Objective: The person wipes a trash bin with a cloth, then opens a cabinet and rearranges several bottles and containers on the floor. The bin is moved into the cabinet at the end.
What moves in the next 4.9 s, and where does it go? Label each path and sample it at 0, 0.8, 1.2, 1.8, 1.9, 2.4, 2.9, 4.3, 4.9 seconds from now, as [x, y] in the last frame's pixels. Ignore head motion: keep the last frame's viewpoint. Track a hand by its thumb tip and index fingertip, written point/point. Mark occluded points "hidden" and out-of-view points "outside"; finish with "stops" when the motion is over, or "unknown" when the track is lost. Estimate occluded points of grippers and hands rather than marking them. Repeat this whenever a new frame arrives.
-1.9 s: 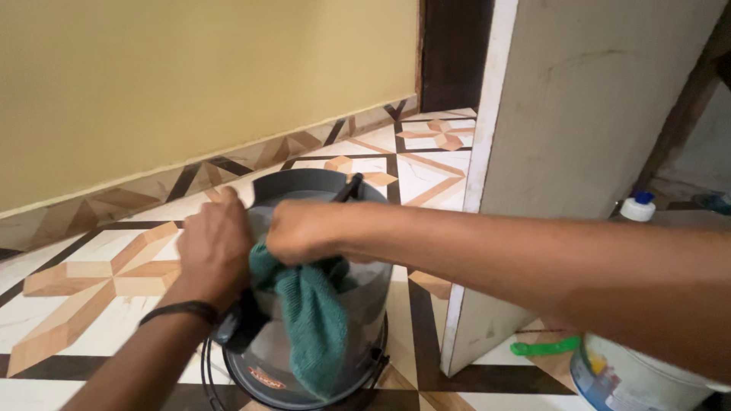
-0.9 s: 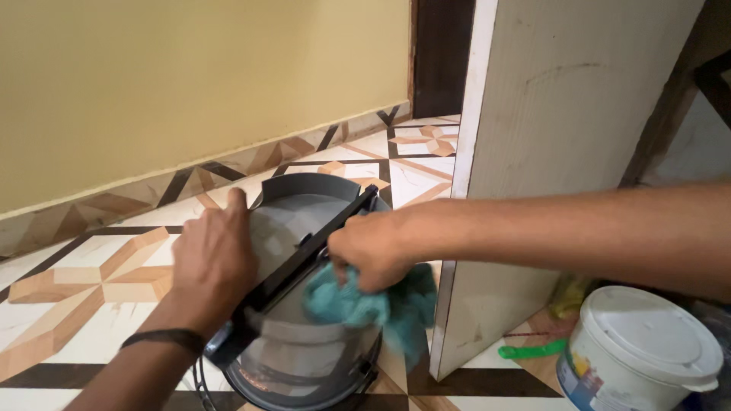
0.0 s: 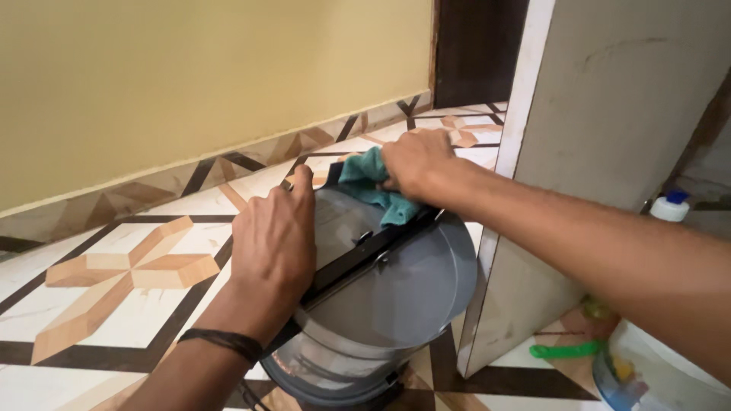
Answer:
gray pedal trash bin with black lid: [360, 285] [349, 290] [356, 302] [352, 308] [354, 310] [360, 307] [354, 300] [365, 301] [361, 307]
teal cleaning cloth: [375, 185] [383, 196] [274, 203] [304, 219] [288, 220] [322, 202] [332, 171] [310, 203] [306, 213]
left hand: [283, 220]/[291, 168] [264, 259]/[256, 235] [265, 249]/[259, 226] [255, 246]/[250, 182] [254, 247]/[243, 178] [259, 239]/[248, 175] [260, 241]/[244, 172] [278, 268]/[271, 250] [287, 255]/[270, 227]
right hand: [388, 192]/[402, 174] [407, 202]/[410, 195] [317, 196]/[277, 187] [295, 198]/[276, 193] [293, 202]/[286, 200] [345, 181]/[345, 174] [351, 166]/[323, 145] [351, 191]/[337, 175] [349, 191]/[336, 181]

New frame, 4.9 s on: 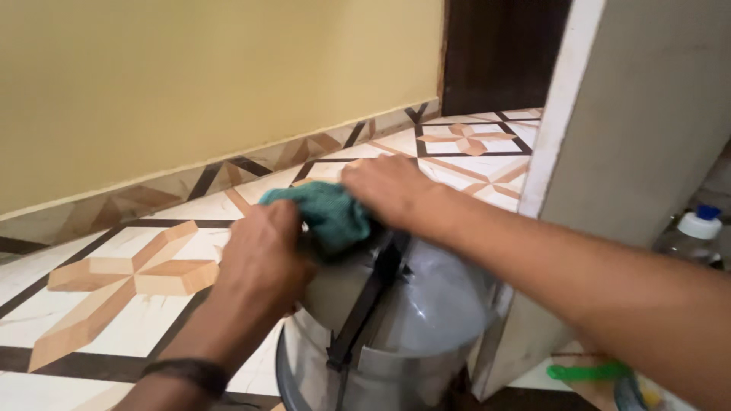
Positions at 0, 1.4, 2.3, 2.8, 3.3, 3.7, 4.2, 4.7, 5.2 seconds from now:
gray pedal trash bin with black lid: [386, 314] [361, 308] [378, 308] [378, 299] [375, 291] [312, 308] [368, 319] [374, 325] [384, 325]
teal cleaning cloth: [326, 215] [361, 208] [308, 220] [296, 232] [364, 195] [373, 234] [331, 221] [328, 227] [340, 224]
left hand: [309, 258]/[292, 228] [294, 248]/[267, 233] [305, 238]/[259, 201] [284, 272]/[269, 257] [306, 279]/[267, 255] [227, 244]/[228, 219] [249, 220]/[243, 228] [291, 244]/[273, 228] [296, 252]/[281, 238]
right hand: [370, 193]/[357, 182] [407, 207]/[399, 192] [326, 212]/[300, 202] [299, 215]/[280, 211] [383, 178]/[379, 173] [369, 203]/[368, 186] [352, 211]/[335, 200] [330, 208]/[322, 203] [364, 204]/[349, 192]

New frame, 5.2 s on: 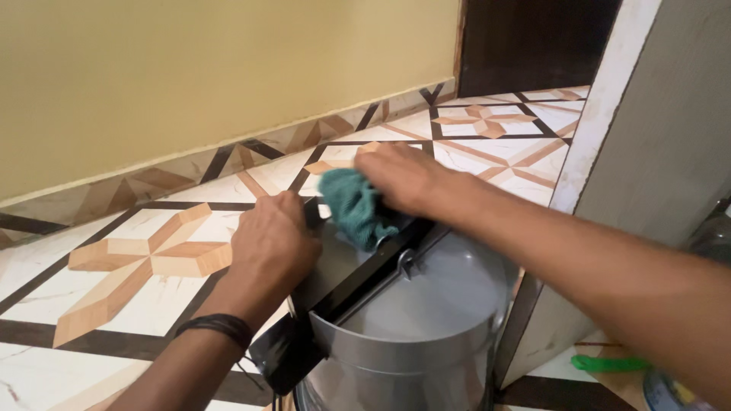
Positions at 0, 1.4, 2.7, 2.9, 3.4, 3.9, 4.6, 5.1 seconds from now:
gray pedal trash bin with black lid: [402, 314] [408, 303] [385, 288] [348, 252] [286, 237] [289, 246] [331, 239] [318, 239]
teal cleaning cloth: [356, 208] [371, 199] [351, 175] [376, 146] [404, 269] [413, 310] [418, 208] [337, 146]
left hand: [311, 237]/[295, 222] [310, 237]/[286, 217] [270, 301]/[265, 304] [236, 246]/[216, 235] [219, 154]/[218, 125] [321, 183]/[303, 119] [276, 177]/[254, 166] [238, 219]/[244, 218]
right hand: [382, 187]/[366, 174] [377, 181]/[357, 175] [353, 152]/[319, 143] [395, 128]/[357, 116] [404, 250]/[395, 245] [415, 287]/[412, 278] [422, 180]/[419, 162] [348, 131]/[336, 105]

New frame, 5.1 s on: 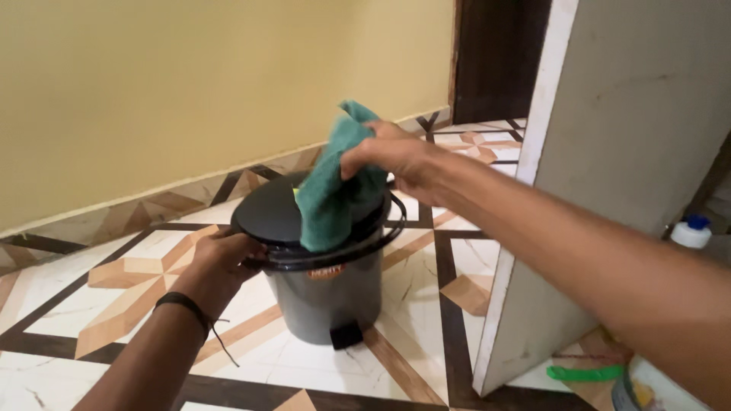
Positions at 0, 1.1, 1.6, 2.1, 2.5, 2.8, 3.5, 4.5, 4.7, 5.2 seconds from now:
gray pedal trash bin with black lid: [322, 260] [344, 312] [366, 312] [378, 302] [375, 298] [376, 295] [372, 289] [380, 299] [383, 297] [384, 293]
teal cleaning cloth: [337, 183] [347, 231] [305, 278] [308, 241] [342, 233] [429, 231] [428, 221] [380, 270] [381, 257] [404, 228]
left hand: [252, 242]/[258, 242] [262, 230]/[259, 255] [255, 235]/[264, 260] [263, 247]/[272, 264] [273, 241]/[273, 255] [272, 239]/[269, 255] [263, 242]/[265, 254] [276, 238]/[285, 265] [272, 233]/[285, 256] [269, 243]/[275, 265]
right hand: [346, 171]/[337, 148] [356, 261]/[332, 229] [338, 320]/[298, 280] [290, 250]/[291, 239] [360, 262]/[348, 229] [387, 207]/[384, 199] [384, 188]/[386, 201] [346, 224]/[335, 209] [360, 212]/[367, 206] [394, 184]/[405, 189]

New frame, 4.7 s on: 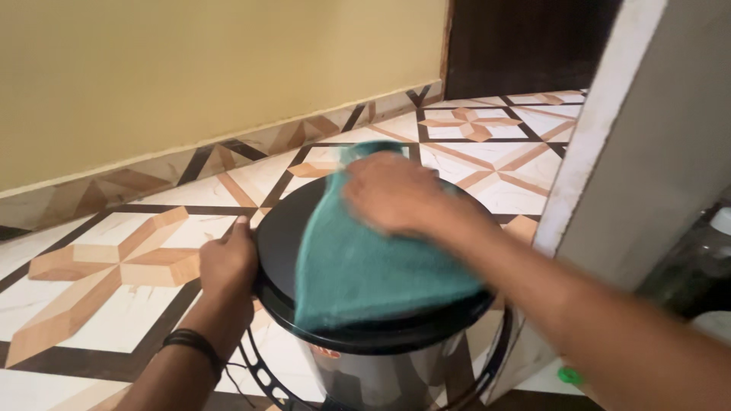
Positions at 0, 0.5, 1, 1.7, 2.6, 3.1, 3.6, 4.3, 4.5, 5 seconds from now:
gray pedal trash bin with black lid: [375, 297] [376, 292] [351, 275] [361, 273] [331, 274] [373, 267] [367, 251] [296, 293] [311, 309] [317, 336]
teal cleaning cloth: [375, 251] [401, 216] [362, 302] [399, 113] [373, 225] [313, 109] [401, 6] [368, 257] [350, 245] [350, 235]
left hand: [241, 223]/[258, 249] [237, 235]/[245, 260] [232, 275]/[225, 251] [275, 214]/[271, 193] [206, 175]/[233, 199] [273, 144]/[307, 167] [304, 136]/[323, 101] [240, 123]/[251, 105] [266, 125]/[270, 114] [152, 213]/[152, 209]
right hand: [349, 197]/[357, 190] [390, 164]/[401, 170] [358, 272]/[356, 212] [397, 15]/[395, 45] [412, 176]/[415, 154] [326, 58]/[298, 29] outside [414, 215]/[403, 204] [387, 167]/[379, 157] [416, 171]/[399, 147]

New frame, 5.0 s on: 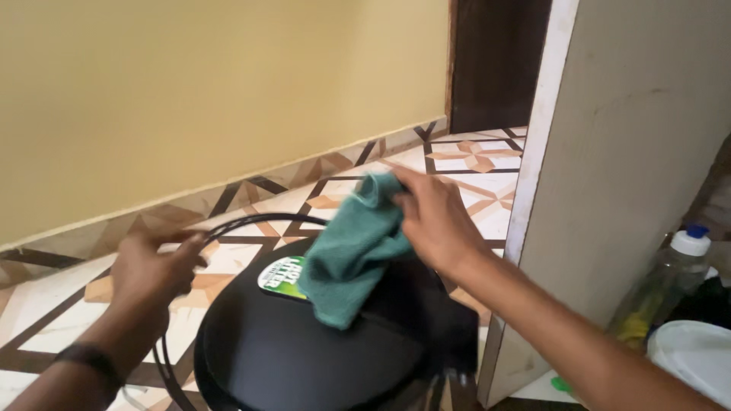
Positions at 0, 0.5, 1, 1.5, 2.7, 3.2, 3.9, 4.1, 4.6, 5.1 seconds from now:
gray pedal trash bin with black lid: [331, 337] [319, 301] [299, 289] [310, 304] [338, 289] [368, 293] [340, 296] [355, 304] [386, 288] [407, 292]
teal cleaning cloth: [354, 251] [319, 312] [287, 347] [345, 266] [380, 255] [344, 279] [388, 281] [370, 272] [357, 275] [347, 290]
left hand: [202, 238]/[201, 235] [297, 257]/[294, 223] [293, 229]/[285, 216] [282, 237]/[291, 217] [252, 243]/[264, 257] [259, 247]/[274, 273] [241, 256]/[246, 257] [255, 267]/[244, 247] [329, 341]/[335, 235] [339, 345]/[326, 259]
right hand: [403, 200]/[390, 182] [332, 242]/[345, 221] [318, 266]/[325, 231] [322, 210]/[335, 205] [353, 199]/[358, 196] [298, 224]/[300, 216] [413, 217]/[443, 239] [383, 198]/[421, 208] [337, 203]/[380, 195] [338, 244]/[354, 223]

